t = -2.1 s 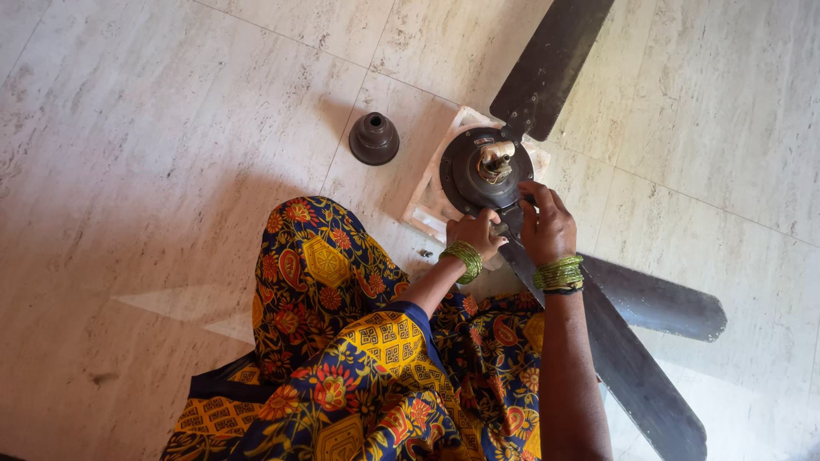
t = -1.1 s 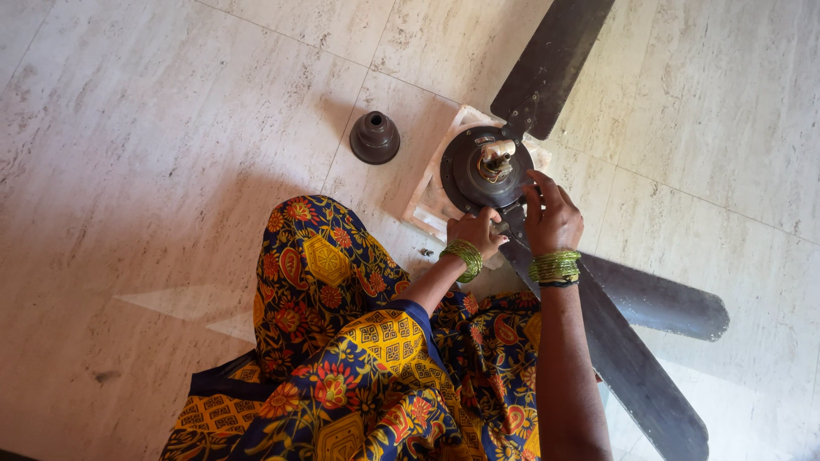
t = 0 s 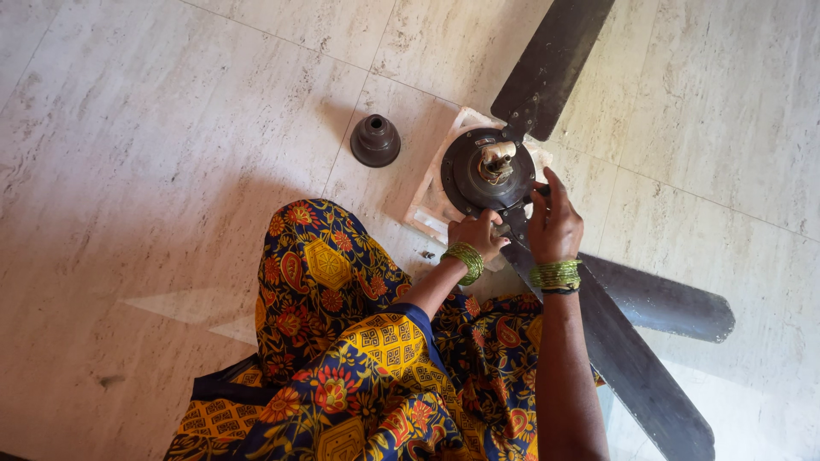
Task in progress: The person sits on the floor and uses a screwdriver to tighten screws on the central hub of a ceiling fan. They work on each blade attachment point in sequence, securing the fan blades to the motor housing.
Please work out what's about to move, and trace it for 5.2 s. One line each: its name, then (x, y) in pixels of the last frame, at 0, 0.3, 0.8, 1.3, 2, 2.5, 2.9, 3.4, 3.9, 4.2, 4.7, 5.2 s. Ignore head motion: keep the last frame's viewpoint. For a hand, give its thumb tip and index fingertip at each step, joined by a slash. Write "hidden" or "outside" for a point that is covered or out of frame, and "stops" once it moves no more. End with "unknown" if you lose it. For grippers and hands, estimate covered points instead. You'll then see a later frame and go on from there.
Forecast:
right hand: (537, 192)/(546, 168) (564, 195)/(573, 179) (558, 196)/(564, 176) (550, 184)/(551, 168) (555, 178)/(560, 159) (555, 181)/(551, 158) (551, 180)/(554, 156) (552, 184)/(554, 156) (546, 178)/(546, 158) (548, 180)/(549, 152) (549, 183)/(550, 156) (550, 208)/(545, 182)

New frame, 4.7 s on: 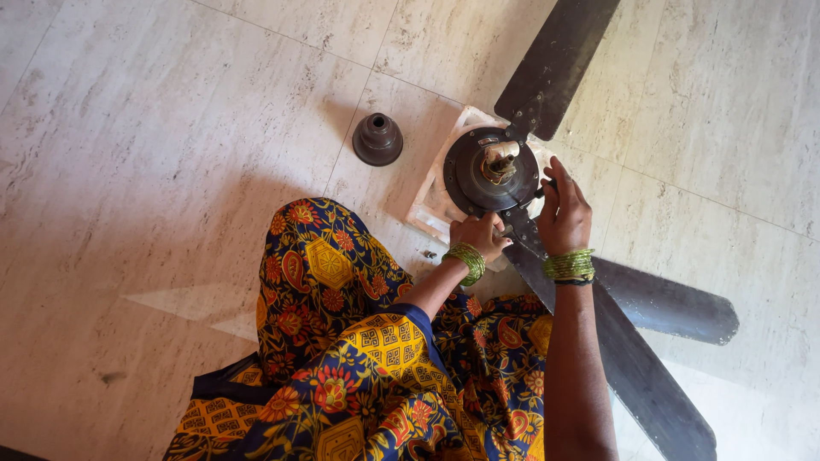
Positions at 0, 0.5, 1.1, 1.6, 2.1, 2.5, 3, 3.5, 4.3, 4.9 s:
black-handled screwdriver: (541, 192) (536, 206) (533, 205) (530, 202) (539, 201) (534, 201) (543, 208) (538, 209) (541, 208) (531, 202)
right hand: (553, 183)/(554, 155) (554, 208)/(549, 181) (551, 205)/(541, 180) (537, 196)/(538, 176) (543, 202)/(547, 177) (525, 195)/(537, 180) (554, 210)/(566, 185) (545, 211)/(556, 190) (535, 202)/(548, 187) (528, 193)/(529, 178)

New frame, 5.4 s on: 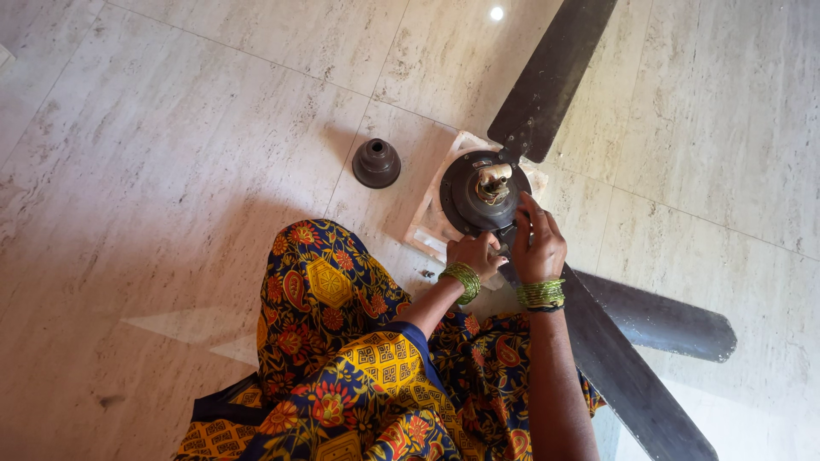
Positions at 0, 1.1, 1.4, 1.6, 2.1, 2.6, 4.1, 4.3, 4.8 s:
black-handled screwdriver: (524, 219) (525, 226) (528, 234) (529, 239) (532, 251) (484, 291) (498, 272) (493, 275) (488, 281)
brown ceiling fan motor with blades: (486, 193) (486, 193) (486, 193) (486, 193) (486, 193) (486, 193) (491, 177) (485, 178) (480, 183)
white foam packing block: (473, 206) (473, 206) (473, 206) (473, 206) (473, 206) (481, 213) (485, 195) (480, 197) (476, 201)
left hand: (502, 261)/(494, 248) (431, 213)/(421, 188) (426, 216)/(420, 192) (425, 218)/(420, 192) (424, 218)/(420, 192) (425, 218)/(421, 191) (446, 180)/(420, 157) (447, 154)/(430, 127) (436, 140)/(434, 120)
right hand: (523, 214)/(525, 194) (531, 225)/(535, 200) (526, 225)/(525, 200) (515, 218)/(517, 202) (547, 256)/(540, 243) (473, 287)/(481, 278) (480, 266)/(511, 258) (474, 263)/(507, 259) (461, 270)/(503, 268)

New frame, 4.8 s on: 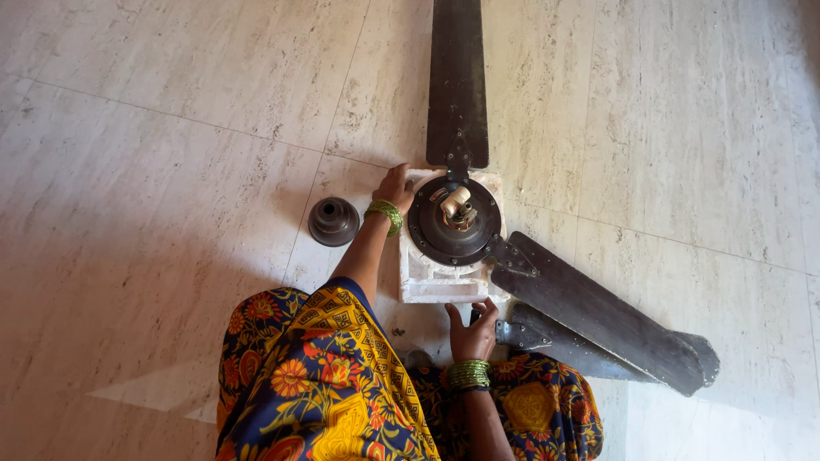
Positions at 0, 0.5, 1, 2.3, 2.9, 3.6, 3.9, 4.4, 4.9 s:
black-handled screwdriver: (475, 314) (498, 307) (498, 305) (501, 308) (492, 309) (492, 309) (490, 309) (441, 321) (426, 321)
white foam packing block: (452, 237) (459, 237) (464, 240) (459, 245) (468, 244) stops
small dark screws: (398, 332) (398, 332) (398, 332) (398, 332) hidden hidden hidden (423, 325) (404, 311)
left hand: (410, 182)/(406, 164) (403, 203)/(395, 183) (406, 221)/(391, 200) (398, 261)/(379, 231) (407, 328)/(421, 289) (445, 343)/(458, 324) (425, 310)/(424, 287) (409, 307)/(424, 297) (417, 306)/(415, 301)
right hand: (448, 306)/(488, 299) (485, 298)/(504, 293) (467, 299)/(514, 286) (476, 312)/(518, 282) (473, 312)/(516, 283) (481, 312)/(521, 282) (482, 313)/(497, 294) (440, 324)/(440, 317) (447, 330)/(445, 318)

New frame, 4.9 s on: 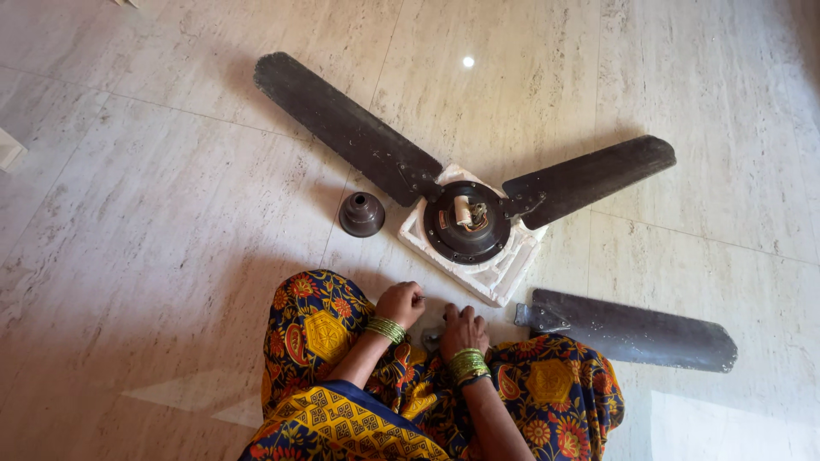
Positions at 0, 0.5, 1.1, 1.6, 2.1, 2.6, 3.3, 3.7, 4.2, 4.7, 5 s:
black-handled screwdriver: (429, 313) (414, 312) (438, 284) stops
dark brown fan blade: (628, 332) (628, 332) (628, 332) (628, 332) (628, 332) (628, 332) (628, 332) (622, 331) (639, 341) (647, 348) (596, 360)
small dark screws: (407, 291) (387, 275) hidden hidden hidden hidden hidden hidden hidden hidden hidden
left hand: (421, 301)/(419, 296) (390, 261)/(396, 268) (416, 280)/(419, 285) (387, 244)/(383, 238) (403, 231)/(392, 226) (398, 247)/(390, 245) (403, 253)/(392, 250) (404, 253)/(393, 250) stops
right hand: (450, 322)/(448, 311) (409, 323)/(413, 292) (512, 281)/(487, 286) (495, 301)/(547, 278) (479, 303)/(509, 279) (536, 297)/(550, 268) (592, 354)/(586, 297) (570, 349)/(577, 286) (583, 343)/(605, 312) (651, 324)/(645, 311) (620, 319)/(610, 308)

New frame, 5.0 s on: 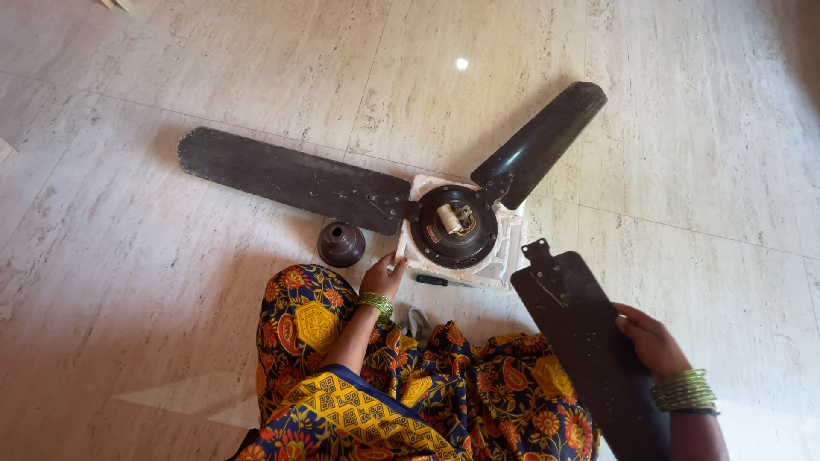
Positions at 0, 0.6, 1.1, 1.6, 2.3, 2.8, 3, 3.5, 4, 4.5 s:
dark brown fan blade: (596, 359) (557, 362) (541, 358) (529, 354) (553, 370) (553, 370) (553, 370) (548, 367) (548, 367) (506, 368)
left hand: (407, 259)/(397, 252) (408, 259)/(401, 252) (407, 260)/(401, 253) (405, 258)/(398, 252) (433, 278)/(447, 285) (437, 274)/(456, 287) (442, 269)/(450, 285) (474, 290)/(466, 298) (460, 292)/(457, 304) (456, 285)/(448, 296)
right hand: (619, 319)/(610, 308) (584, 329)/(576, 322) (563, 324)/(556, 317) (549, 320)/(545, 309) (444, 311)/(445, 294) (450, 308)/(452, 300) (481, 288)/(485, 286) (499, 284)/(502, 280) (492, 290)/(493, 283) (490, 274)/(490, 269)

